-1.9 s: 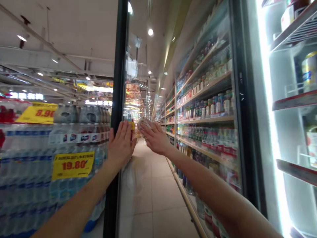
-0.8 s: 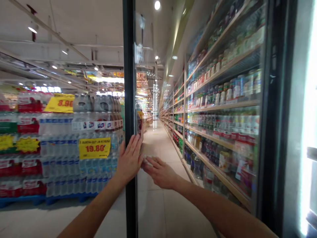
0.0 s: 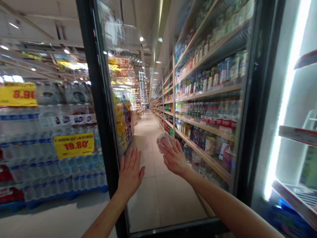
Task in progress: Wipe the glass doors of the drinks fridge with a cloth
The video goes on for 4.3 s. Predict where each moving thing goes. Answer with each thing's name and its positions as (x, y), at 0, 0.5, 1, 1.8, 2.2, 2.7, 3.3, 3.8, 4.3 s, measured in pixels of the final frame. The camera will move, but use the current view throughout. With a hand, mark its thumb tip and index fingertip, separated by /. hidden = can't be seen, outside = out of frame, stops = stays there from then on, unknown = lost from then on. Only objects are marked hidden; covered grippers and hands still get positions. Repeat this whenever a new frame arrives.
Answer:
crumpled white cloth: (164, 141) (183, 152) (194, 158) (186, 160) (188, 158) (190, 157) (206, 154) (207, 150) (220, 146)
left hand: (142, 165)/(141, 152) (155, 167)/(154, 155) (163, 167)/(162, 155) (170, 167)/(168, 154) (169, 167)/(167, 154) (169, 166)/(168, 154) (169, 166)/(167, 155) (173, 167)/(171, 154) (182, 155)/(179, 141)
right hand: (166, 156)/(159, 148) (185, 162)/(179, 152) (190, 170)/(186, 158) (187, 173)/(182, 162) (188, 170)/(185, 159) (188, 169)/(184, 158) (201, 165)/(198, 154) (200, 160)/(199, 150) (209, 153)/(213, 142)

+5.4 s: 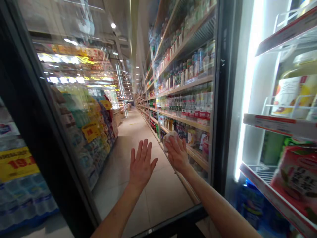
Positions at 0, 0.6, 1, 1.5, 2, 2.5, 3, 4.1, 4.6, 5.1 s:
crumpled white cloth: (171, 141) (202, 131) (188, 134) (194, 129) (204, 126) (172, 151) (118, 141) (76, 125) (63, 121) (98, 107)
left hand: (156, 156)/(151, 142) (156, 157)/(151, 144) (156, 157)/(152, 143) (156, 157)/(151, 144) (154, 157)/(152, 145) (171, 154)/(170, 141) (122, 143)/(121, 128) (99, 129)/(89, 114) (94, 123)/(86, 111) (112, 115)/(107, 99)
right hand: (171, 150)/(165, 142) (195, 138)/(198, 127) (184, 143)/(181, 133) (187, 139)/(187, 127) (196, 134)/(199, 122) (177, 157)/(175, 146) (178, 136)/(181, 124) (173, 131)/(174, 118) (175, 130)/(175, 117) (180, 126)/(181, 113)

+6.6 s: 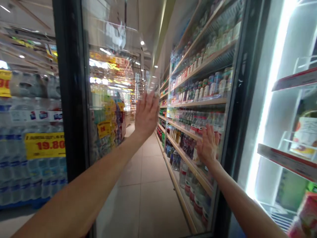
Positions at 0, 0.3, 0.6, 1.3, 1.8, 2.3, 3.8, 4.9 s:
crumpled white cloth: (151, 102) (174, 107) (194, 131) (192, 108) (171, 113) (167, 137) (116, 134) (162, 169)
left hand: (156, 115)/(161, 100) (175, 116)/(185, 105) (191, 136)/(202, 131) (193, 120)/(201, 111) (170, 126)/(181, 116) (162, 142)/(173, 136) (119, 148)/(124, 136) (159, 174)/(170, 167)
right hand: (198, 140)/(203, 128) (204, 141)/(209, 128) (211, 140)/(217, 128) (215, 141)/(220, 129) (195, 132)/(199, 120) (189, 133)/(193, 121) (171, 137)/(170, 125) (183, 159)/(184, 147)

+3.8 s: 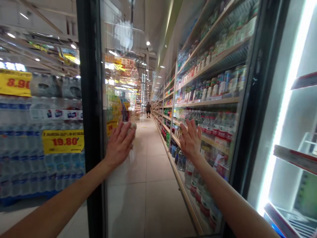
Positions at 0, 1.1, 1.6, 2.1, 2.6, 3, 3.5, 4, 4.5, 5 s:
crumpled white cloth: (128, 131) (172, 167) (189, 143) (203, 147) (208, 150) (183, 149) (154, 168) (131, 176) (140, 159) (139, 131)
left hand: (131, 144)/(136, 133) (169, 172)/(180, 165) (186, 154)/(197, 146) (201, 158)/(210, 150) (207, 163)/(215, 157) (180, 163)/(190, 156) (150, 179)/(160, 172) (127, 184)/(139, 177) (133, 165)/(146, 160) (139, 144)/(148, 133)
right hand: (181, 135)/(180, 124) (193, 157)/(195, 146) (207, 163)/(213, 152) (220, 169)/(225, 157) (221, 169)/(227, 157) (203, 166)/(207, 155) (182, 163)/(183, 150) (171, 164)/(170, 151) (173, 162)/(172, 149) (181, 159)/(181, 146)

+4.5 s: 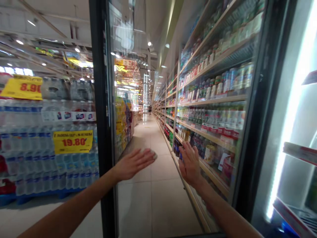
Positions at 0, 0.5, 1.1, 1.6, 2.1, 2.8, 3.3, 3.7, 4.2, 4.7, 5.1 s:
crumpled white cloth: (149, 155) (148, 128) (184, 137) (202, 146) (211, 132) (207, 125) (194, 132) (189, 135) (209, 132) (231, 127) (239, 129)
left hand: (143, 162)/(155, 156) (148, 141)/(157, 131) (180, 145)/(191, 138) (200, 152)/(211, 148) (208, 143)/(219, 137) (182, 142)/(181, 124) (171, 144)/(169, 128) (165, 145)/(163, 130) (165, 145)/(162, 130) (160, 144)/(160, 130) (161, 144)/(161, 131)
right hand: (181, 158)/(180, 146) (189, 155)/(189, 143) (203, 155)/(205, 143) (216, 156)/(220, 145) (221, 163)/(225, 151) (204, 132)/(206, 122) (192, 139)/(192, 127) (190, 143)/(192, 130) (203, 139)/(205, 127) (218, 132)/(228, 120) (223, 133)/(232, 122)

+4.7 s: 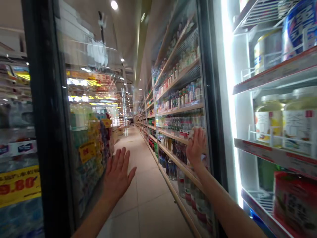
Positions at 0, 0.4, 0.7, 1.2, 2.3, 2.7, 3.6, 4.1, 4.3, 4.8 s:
crumpled white cloth: (196, 135) (203, 136) (169, 140) (163, 138) (182, 121) (159, 119) (151, 105) (184, 105) (184, 105) (184, 102)
left hand: (133, 166)/(129, 152) (134, 167)/(130, 153) (134, 167)/(130, 153) (134, 167)/(130, 153) (119, 165)/(110, 150) (96, 170)/(82, 155) (69, 144)/(56, 125) (101, 130)/(89, 114) stops
right hand: (187, 141)/(192, 129) (192, 141)/(197, 130) (170, 150)/(166, 137) (164, 147)/(158, 136) (174, 126)/(180, 114) (152, 128)/(152, 114) (141, 110)/(142, 96) (180, 107)/(184, 96) (177, 108)/(183, 98) (177, 105)/(182, 93)

